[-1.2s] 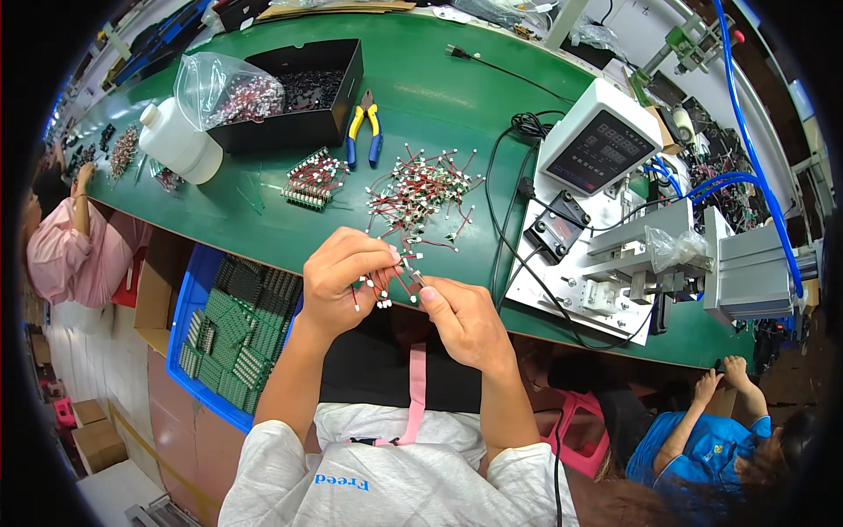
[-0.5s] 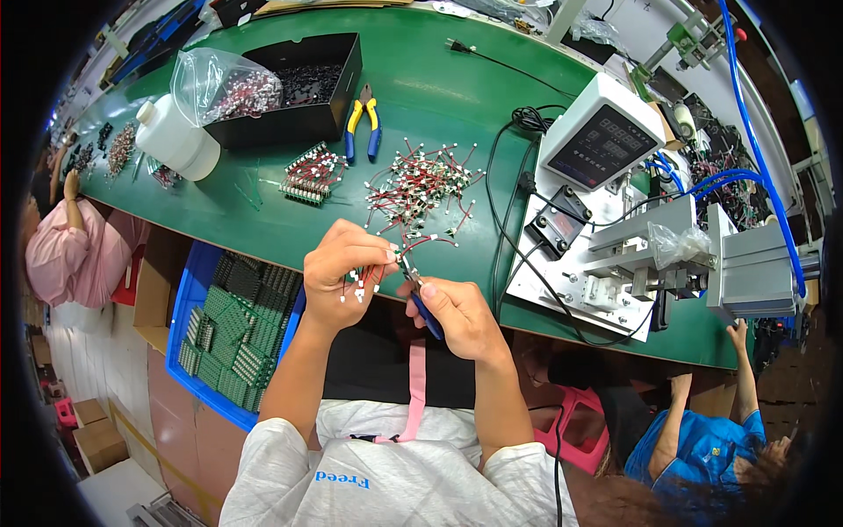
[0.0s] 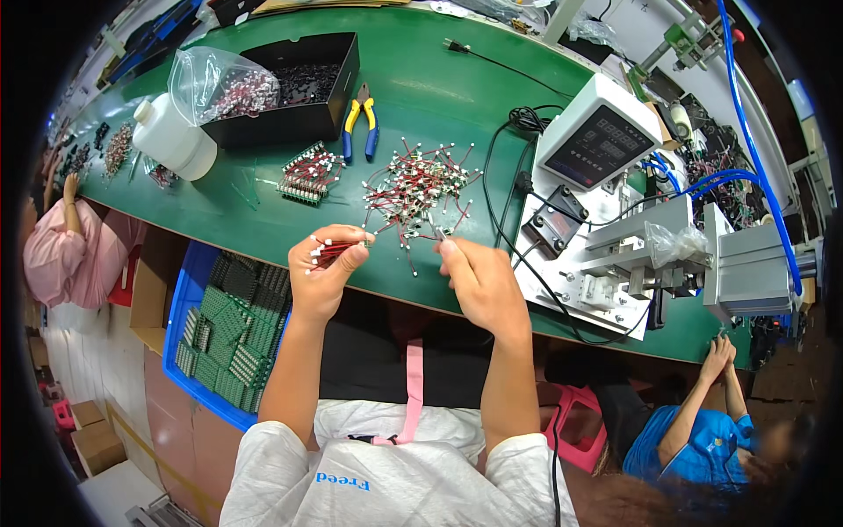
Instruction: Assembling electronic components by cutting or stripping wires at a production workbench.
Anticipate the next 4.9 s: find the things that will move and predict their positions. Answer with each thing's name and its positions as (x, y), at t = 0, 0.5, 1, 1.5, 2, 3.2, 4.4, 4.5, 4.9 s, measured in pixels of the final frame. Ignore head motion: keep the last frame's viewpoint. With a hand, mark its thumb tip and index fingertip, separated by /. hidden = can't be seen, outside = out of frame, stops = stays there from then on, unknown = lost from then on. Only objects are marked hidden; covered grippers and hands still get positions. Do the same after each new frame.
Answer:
blue-handled pliers: (440, 241) (415, 267) (406, 282) (415, 301) (433, 247) (409, 309) (401, 285) (400, 284) (408, 311)
circuit board strip with red wires and white connectors: (337, 248) (355, 261) (364, 276) (352, 272) (350, 261) (352, 276) (361, 274) (366, 276) (344, 279)
left hand: (370, 255)/(360, 239) (374, 269)/(368, 247) (379, 279)/(378, 259) (378, 282)/(374, 260) (372, 268)/(367, 245) (379, 280)/(375, 264) (375, 278)/(374, 263) (374, 277)/(375, 264) (372, 283)/(365, 266)
right hand: (445, 252)/(436, 260) (429, 276)/(428, 283) (419, 295)/(418, 306) (423, 285)/(401, 305) (441, 259)/(440, 268) (413, 292)/(396, 315) (415, 296)/(422, 312) (416, 295)/(422, 311) (414, 292)/(399, 314)

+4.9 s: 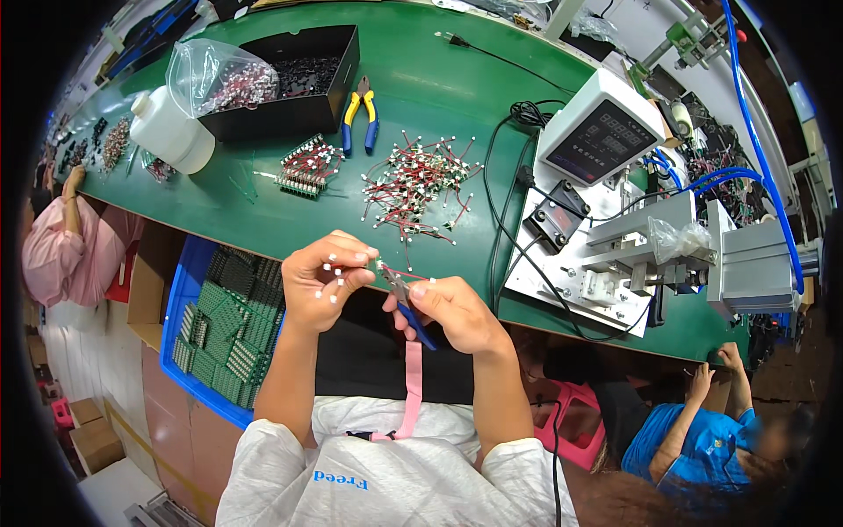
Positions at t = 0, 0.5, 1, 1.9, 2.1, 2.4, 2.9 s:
blue-handled pliers: (407, 306) (449, 237) (399, 278) (425, 275) (450, 228) (406, 272) (400, 280)
circuit board strip with red wires and white connectors: (342, 273) (351, 248) (368, 270) (335, 248) (348, 242) (363, 254) (370, 270)
left hand: (371, 278)/(364, 260) (370, 259)/(364, 240) (374, 271)/(372, 256) (363, 259)/(351, 243) (367, 254)/(357, 237) (377, 270)/(369, 247) (378, 274)/(376, 260)
right hand: (414, 286)/(398, 309) (448, 254)/(450, 262) (413, 292)/(416, 308) (430, 264)/(412, 280) (452, 244)/(454, 248) (421, 283)/(419, 287) (415, 293)/(420, 309)

